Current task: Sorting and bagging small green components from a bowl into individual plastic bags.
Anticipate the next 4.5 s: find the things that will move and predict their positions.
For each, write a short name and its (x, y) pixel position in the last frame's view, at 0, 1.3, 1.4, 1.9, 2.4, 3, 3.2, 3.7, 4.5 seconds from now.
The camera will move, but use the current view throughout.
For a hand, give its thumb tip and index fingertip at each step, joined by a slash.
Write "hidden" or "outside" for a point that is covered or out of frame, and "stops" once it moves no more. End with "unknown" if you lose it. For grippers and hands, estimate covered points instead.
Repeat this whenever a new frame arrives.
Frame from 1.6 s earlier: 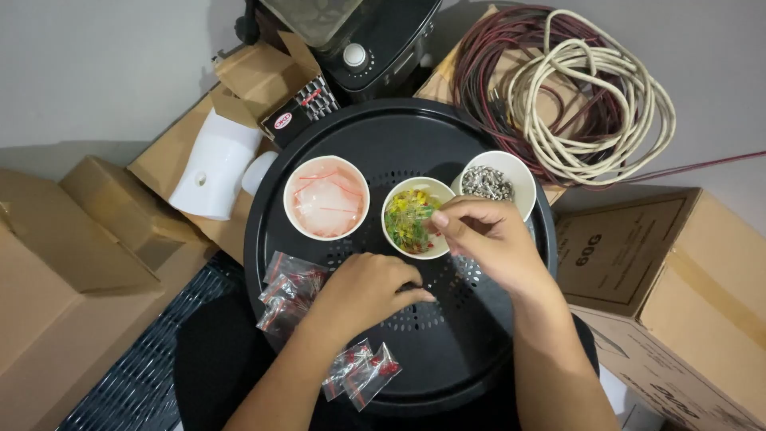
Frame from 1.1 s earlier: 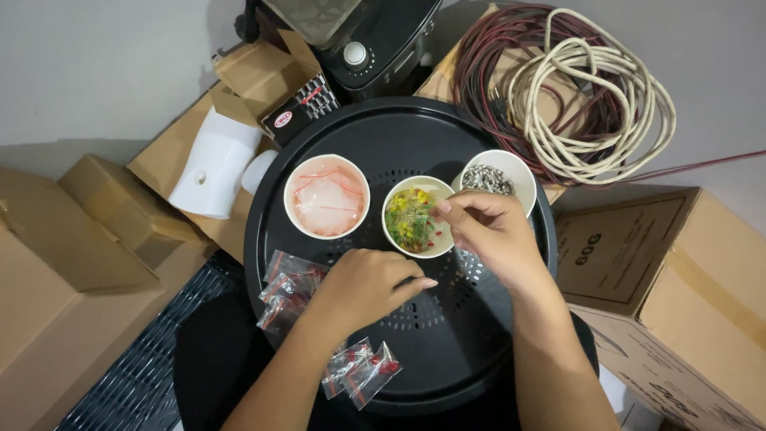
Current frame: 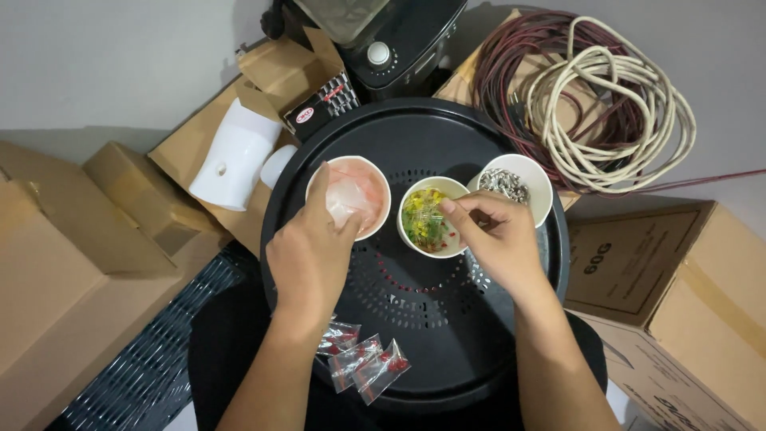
small clear zip bag: (343, 199) (422, 227) (426, 231) (423, 250) (416, 234) (422, 238) (426, 247) (430, 242) (424, 241)
left hand: (354, 218)/(322, 174) (402, 219)/(406, 215) (407, 224)/(414, 216) (425, 249)/(418, 215) (430, 252)/(411, 226) (431, 254)/(401, 211) (448, 274)/(415, 199) (425, 245)/(423, 212) (429, 249)/(421, 233)
right hand: (445, 205)/(442, 213) (440, 218)/(436, 196) (445, 216)/(440, 205) (434, 230)/(429, 217) (423, 235)/(424, 221) (434, 227)/(437, 219) (437, 237)/(441, 228) (443, 243)/(447, 232) (431, 244)/(432, 236)

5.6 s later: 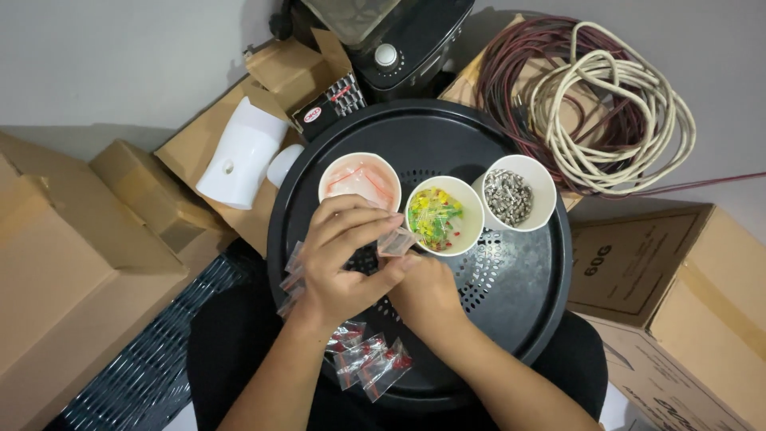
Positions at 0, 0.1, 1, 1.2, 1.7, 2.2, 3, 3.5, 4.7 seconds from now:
small clear zip bag: (396, 242) (398, 243) (428, 263) (423, 264) (390, 245) (397, 250) (408, 251) (408, 252) (398, 245)
small red LED: hidden hidden hidden hidden hidden hidden (451, 242) (432, 247) hidden
left hand: (417, 246)/(402, 216) (419, 248)/(404, 218) (450, 284)/(440, 241) (447, 282)/(437, 239) (413, 256)/(398, 222) (417, 261)/(406, 225) (430, 263)/(417, 224) (431, 264)/(417, 226) (421, 256)/(407, 222)
right hand: (396, 264)/(397, 276) (395, 264)/(397, 275) (456, 252)/(446, 244) (443, 261)/(433, 254) (432, 235)/(431, 242) (401, 267)/(403, 276) (460, 245)/(457, 237) (443, 246)/(436, 239) (421, 260)/(422, 241)

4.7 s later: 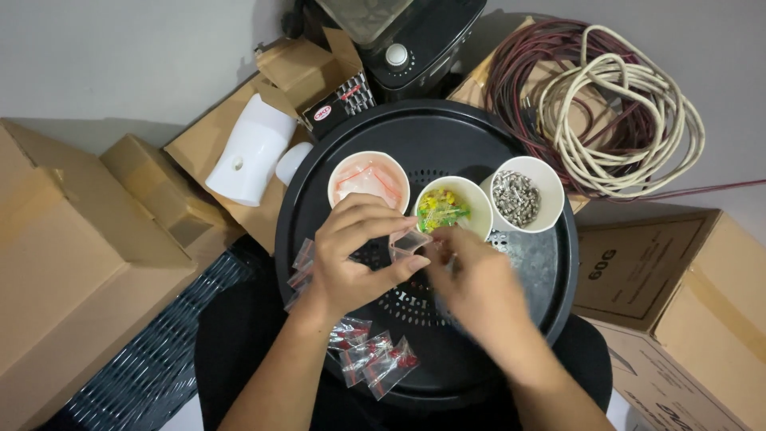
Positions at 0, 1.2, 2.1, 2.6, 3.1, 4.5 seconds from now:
small clear zip bag: (408, 243) (411, 248) (406, 244) (423, 252) (423, 252) (412, 246)
small red LED: hidden hidden hidden (478, 239) (439, 237) hidden
left hand: (431, 255)/(417, 221) (436, 256)/(424, 224) (414, 251)/(419, 224) (446, 265)/(436, 226) (447, 266)/(437, 225) (429, 249)/(425, 223)
right hand: (428, 259)/(429, 241) (465, 238)/(459, 236) (407, 274)/(416, 286) (478, 236)/(481, 235) (452, 244)/(444, 239) (408, 269)/(425, 281)

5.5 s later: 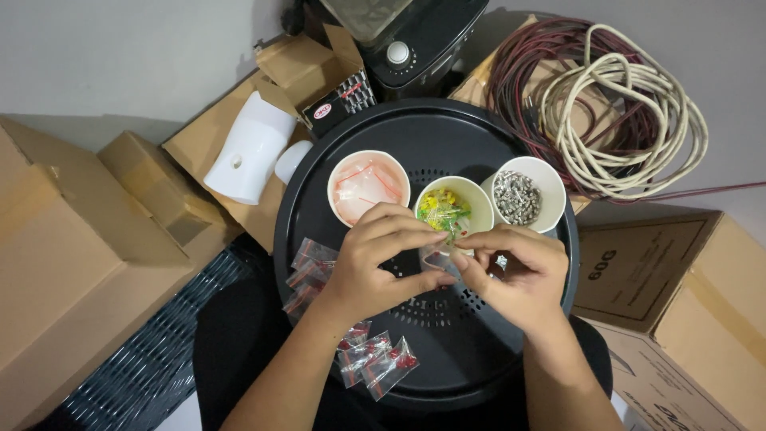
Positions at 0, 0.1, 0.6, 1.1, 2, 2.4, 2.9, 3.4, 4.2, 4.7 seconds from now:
small clear zip bag: (437, 260) (437, 260) (417, 244) (422, 247) (428, 256) (426, 255) (416, 250) (417, 250) (422, 254) (413, 251)
small red LED: hidden hidden hidden hidden (464, 240) (436, 237) hidden hidden hidden hidden
left hand: (456, 274)/(448, 235) (456, 274)/(448, 235) (437, 256)/(424, 220) (439, 259)/(428, 227) (452, 269)/(437, 233) (450, 268)/(435, 234) (433, 260)/(422, 231) (435, 259)/(424, 232) (443, 272)/(428, 234) (432, 262)/(422, 232)
right hand: (452, 255)/(458, 243) (452, 254)/(457, 244) (428, 274)/(426, 270) (413, 280)/(422, 287) (472, 242)/(467, 233) (450, 239)/(437, 233) (421, 294)/(419, 283) (416, 278)/(431, 287) (452, 258)/(451, 248) (440, 282)/(438, 281)

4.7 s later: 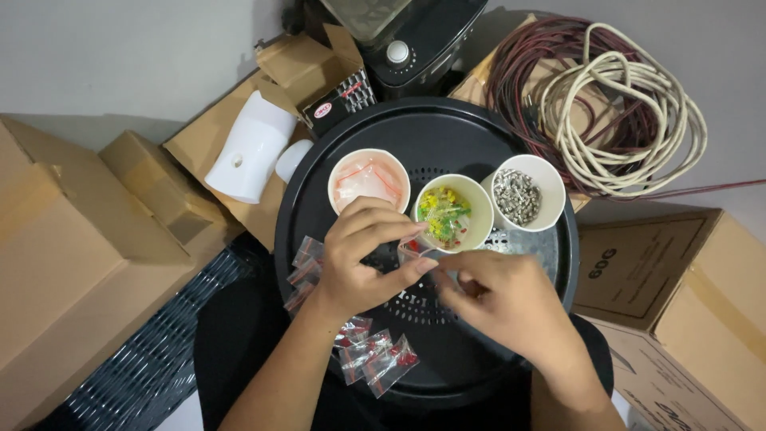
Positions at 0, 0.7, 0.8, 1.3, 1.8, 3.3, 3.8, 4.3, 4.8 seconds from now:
left hand: (433, 259)/(422, 229) (437, 260)/(424, 230) (438, 262)/(424, 229) (449, 265)/(436, 231) (446, 261)/(435, 228) (448, 258)/(436, 228) (444, 257)/(434, 227) (441, 258)/(429, 229) (438, 257)/(427, 229)
right hand: (440, 278)/(438, 278) (420, 277)/(431, 278) (428, 275)/(431, 271) (467, 247)/(469, 234) (459, 236)/(450, 229) (463, 245)/(466, 231) (466, 234)/(457, 222) (451, 288)/(462, 285) (436, 276)/(444, 280)

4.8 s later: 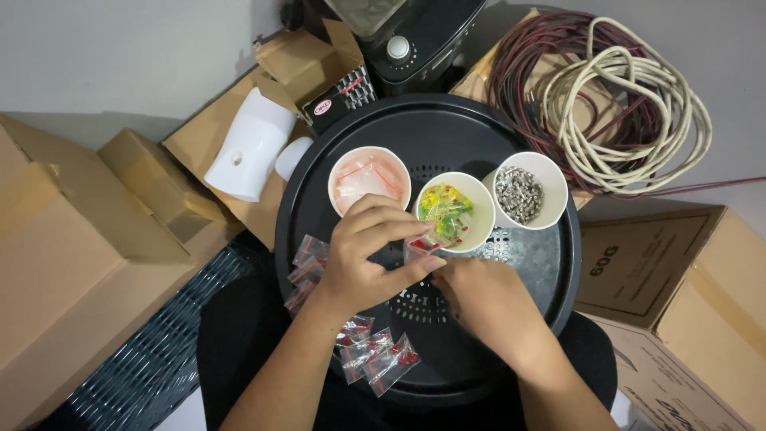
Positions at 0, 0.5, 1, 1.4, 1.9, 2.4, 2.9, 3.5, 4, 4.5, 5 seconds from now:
small clear zip bag: (420, 247) (419, 247) (425, 249) (427, 250) (439, 250) (435, 304) (414, 389) (410, 394) (417, 380) stops
left hand: (440, 256)/(429, 228) (444, 258)/(432, 226) (450, 262)/(437, 230) (451, 262)/(440, 228) (448, 257)/(439, 238) (430, 280)/(429, 231) (437, 284)/(446, 252) (418, 269)/(432, 245) (443, 263)/(445, 243) (443, 263)/(441, 241) (447, 254)/(445, 237)
right hand: (437, 275)/(445, 278) (492, 243)/(502, 241) (479, 236)/(469, 226) (446, 248)/(443, 238) (451, 249)/(450, 224) (443, 302)/(442, 298) (414, 399)/(403, 388) (422, 397)/(407, 382) (486, 222)/(476, 210) (466, 229)/(460, 201) (472, 211)/(469, 194)

